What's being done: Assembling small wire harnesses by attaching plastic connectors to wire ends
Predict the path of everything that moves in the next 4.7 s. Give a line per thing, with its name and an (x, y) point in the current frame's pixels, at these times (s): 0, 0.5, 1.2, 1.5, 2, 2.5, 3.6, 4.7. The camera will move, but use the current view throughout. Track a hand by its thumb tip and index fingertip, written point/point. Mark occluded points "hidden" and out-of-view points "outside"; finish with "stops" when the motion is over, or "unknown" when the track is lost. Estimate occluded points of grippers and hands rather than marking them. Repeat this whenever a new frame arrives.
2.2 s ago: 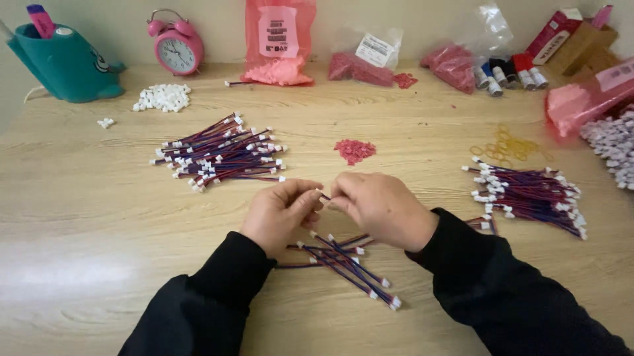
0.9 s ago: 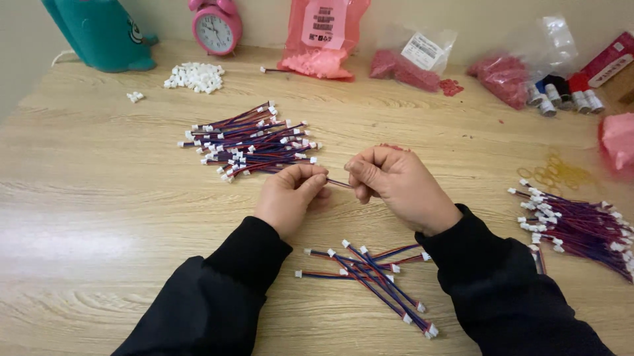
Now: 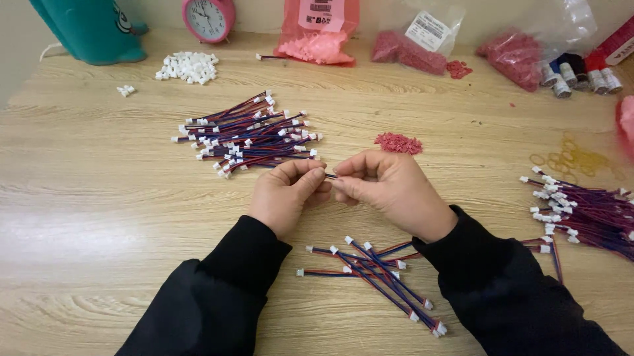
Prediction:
red and blue wire with white connectors: (347, 179) (359, 181) (358, 181) (358, 183) (363, 181) (269, 153) (287, 155) (287, 155)
red and blue wire with white connectors: hidden (508, 246) (508, 246) (508, 246) (508, 246) hidden (372, 206) (380, 201)
left hand: (320, 172)/(321, 166) (325, 173)/(321, 163) (327, 175)/(322, 163) (329, 176)/(323, 162) (333, 176)/(333, 165) (246, 141)/(245, 134) (359, 206)/(360, 198) (355, 208)/(355, 200)
right hand: (337, 187)/(335, 173) (335, 181)/(332, 174) (335, 183)/(334, 171) (331, 180)/(328, 177) (339, 184)/(333, 176) (442, 234)/(446, 225) (375, 207)/(378, 207) (379, 201)/(369, 204)

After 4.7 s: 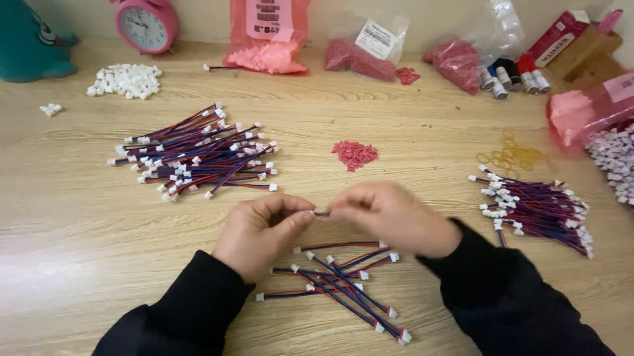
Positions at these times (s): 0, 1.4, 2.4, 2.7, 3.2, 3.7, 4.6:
red and blue wire with white connectors: (335, 214) (334, 206) (295, 196) (294, 194) (301, 193) (319, 196) (317, 204)
left hand: (313, 220)/(312, 212) (299, 203)/(299, 197) (286, 193)/(285, 187) (285, 192)/(286, 185) (285, 193)/(281, 177) (289, 198)/(283, 178) (291, 201)/(286, 176)
right hand: (336, 211)/(327, 215) (354, 180)/(353, 175) (307, 181)/(298, 183) (303, 196)/(297, 187) (295, 195)/(290, 190) (295, 203)/(294, 191) (299, 208)/(290, 198)

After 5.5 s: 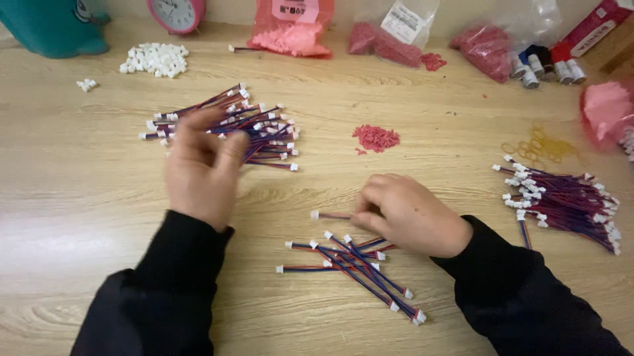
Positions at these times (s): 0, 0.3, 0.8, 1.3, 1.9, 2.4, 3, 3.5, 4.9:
red and blue wire with white connectors: (352, 217) (350, 197) (350, 189) (352, 190) (346, 188) (322, 181) (337, 174) (340, 175) (228, 152)
left hand: (241, 135)/(221, 115) (322, 192)/(326, 184) (316, 197)/(321, 184) (312, 190)/(321, 181) (312, 184)/(319, 177) (307, 179)/(312, 173) (307, 174)/(304, 159) (309, 176)/(307, 160) (208, 134)/(198, 118)
right hand: (352, 219)/(361, 215) (359, 206)/(360, 200) (373, 156)/(366, 156) (366, 167)/(367, 161) (358, 155)/(351, 148) (321, 176)/(317, 169) (316, 176)/(314, 170) (315, 179)/(316, 171) (347, 261)/(360, 243)

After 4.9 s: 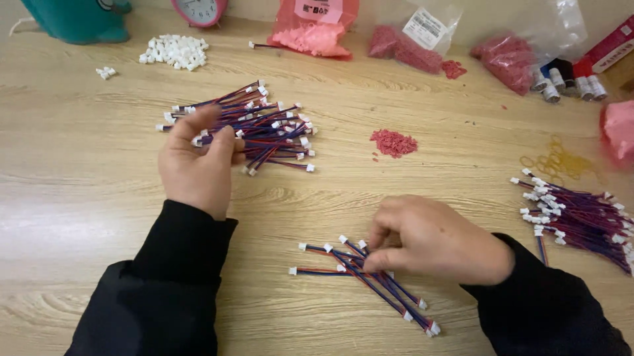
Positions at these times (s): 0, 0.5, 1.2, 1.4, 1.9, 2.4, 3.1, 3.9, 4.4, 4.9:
red and blue wire with white connectors: (392, 276) (381, 242) (374, 214) (366, 207) (365, 204) (360, 195) (357, 176) (357, 180) (358, 182) (321, 153)
left hand: (227, 131)/(218, 114) (348, 210)/(353, 204) (333, 195)/(337, 191) (328, 190)/(333, 184) (329, 191)/(332, 184) (322, 182)/(325, 175) (319, 173)/(317, 163) (325, 177)/(320, 163) (324, 178)/(319, 161) (291, 152)/(288, 138)
right hand: (362, 268)/(376, 251) (372, 241)/(380, 243) (373, 163)/(378, 161) (380, 159)/(382, 157) (369, 160)/(373, 159) (374, 149)/(373, 140) (330, 179)/(327, 173) (326, 181)/(324, 175) (336, 184)/(329, 177) (325, 200)/(320, 181)

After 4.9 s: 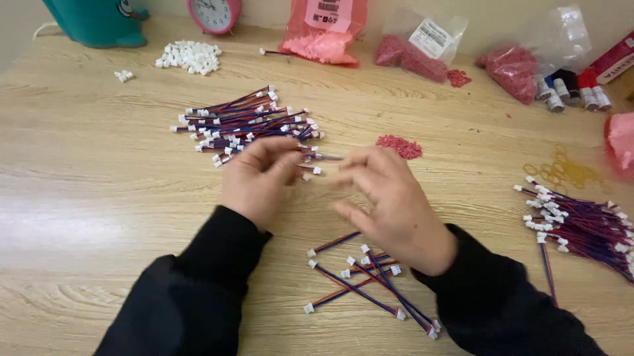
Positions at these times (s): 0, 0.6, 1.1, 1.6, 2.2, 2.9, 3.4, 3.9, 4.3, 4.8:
red and blue wire with white connectors: (346, 238) (356, 205) (373, 211) (370, 221) (364, 189) (358, 183) (358, 185) (359, 186) (358, 187) (352, 178)
left hand: (301, 156)/(299, 143) (339, 200)/(343, 191) (335, 201)/(338, 193) (338, 195)/(341, 196) (322, 185)/(329, 179) (327, 181)/(324, 167) (329, 184)/(325, 169) (330, 185)/(326, 167) (326, 185)/(325, 162) (325, 174)/(322, 156)
right hand: (334, 202)/(330, 184) (361, 200)/(362, 207) (394, 152)/(390, 152) (377, 161)/(381, 158) (371, 164)/(365, 156) (340, 185)/(333, 178) (332, 184)/(326, 177) (331, 184)/(331, 183) (335, 186)/(328, 180) (337, 178)/(330, 170)

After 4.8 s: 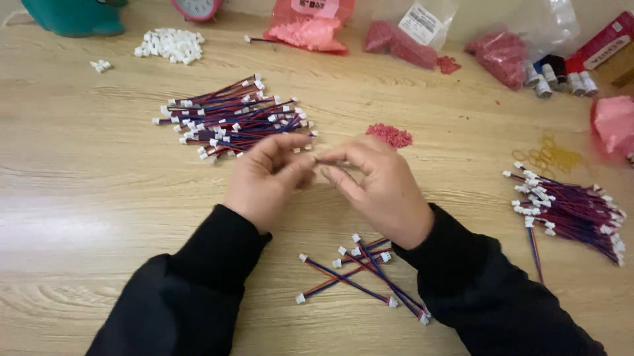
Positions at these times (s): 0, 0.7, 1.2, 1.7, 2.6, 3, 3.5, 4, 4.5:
red and blue wire with white connectors: (348, 281) (341, 278) (363, 201) (355, 204) (358, 191) (354, 181) (325, 169) (335, 168) (340, 170)
left hand: (313, 161)/(309, 142) (311, 159)/(310, 144) (328, 184)/(335, 178) (317, 175)/(321, 176) (322, 179)/(323, 177) (317, 171)/(320, 169) (307, 163)/(308, 156) (309, 164)/(307, 152) (313, 164)/(310, 151)
right hand: (324, 164)/(316, 156) (348, 280)/(365, 280) (374, 208)/(384, 209) (401, 158)/(393, 153) (387, 157)/(386, 154) (358, 154)/(348, 152) (321, 174)/(317, 160) (318, 170)/(313, 164) (315, 169)/(314, 161)

